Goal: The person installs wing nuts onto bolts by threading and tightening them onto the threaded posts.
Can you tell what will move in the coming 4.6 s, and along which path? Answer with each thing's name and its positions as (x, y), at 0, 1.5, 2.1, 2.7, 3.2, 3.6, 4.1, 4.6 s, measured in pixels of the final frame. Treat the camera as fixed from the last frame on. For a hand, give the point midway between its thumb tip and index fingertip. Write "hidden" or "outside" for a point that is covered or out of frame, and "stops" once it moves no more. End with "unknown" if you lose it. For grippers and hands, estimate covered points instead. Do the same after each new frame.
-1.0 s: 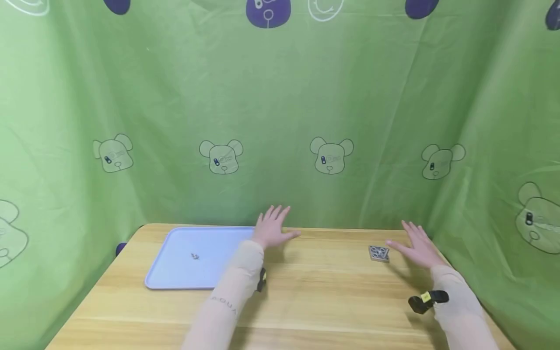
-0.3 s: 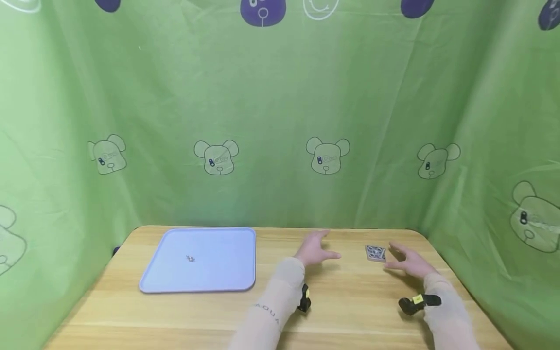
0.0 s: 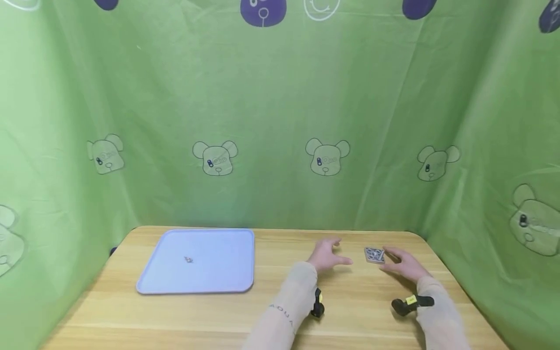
square metal plate with threaded post: (374, 255) (355, 266) (338, 272) (313, 281) (297, 288) (293, 290) stops
left hand: (359, 249) (363, 265) (346, 272) (320, 281) (304, 288) (301, 290) (299, 284) (277, 253)
right hand: (393, 255) (371, 266) (356, 272) (332, 279) (315, 286) stops

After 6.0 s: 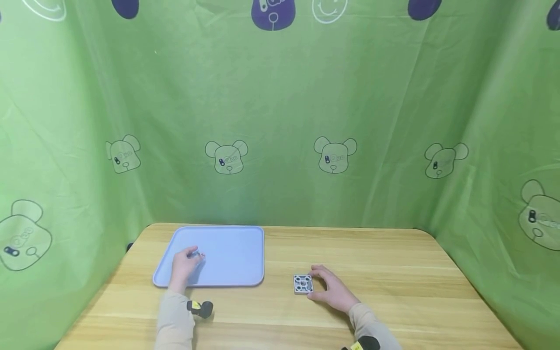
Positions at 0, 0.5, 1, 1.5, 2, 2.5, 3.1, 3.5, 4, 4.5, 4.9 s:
small metal wing nut: (200, 255) (203, 255) (204, 255) (205, 254) (203, 243) (224, 234) (272, 243) (296, 259) (307, 274) stops
left hand: (215, 250) (217, 254) (218, 256) (218, 255) (217, 244) (239, 235) (285, 243) (309, 259) (322, 274) stops

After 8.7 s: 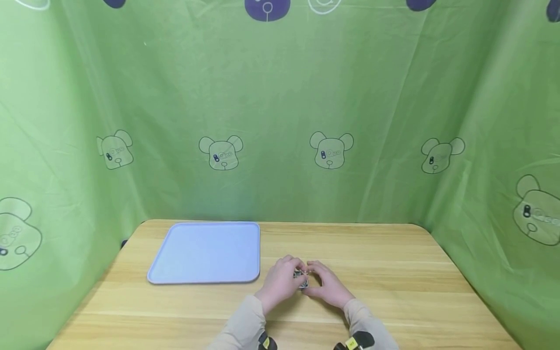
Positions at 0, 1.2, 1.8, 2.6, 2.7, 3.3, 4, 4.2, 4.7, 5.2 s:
left hand: (319, 273) (319, 270) (317, 261) (321, 268) stops

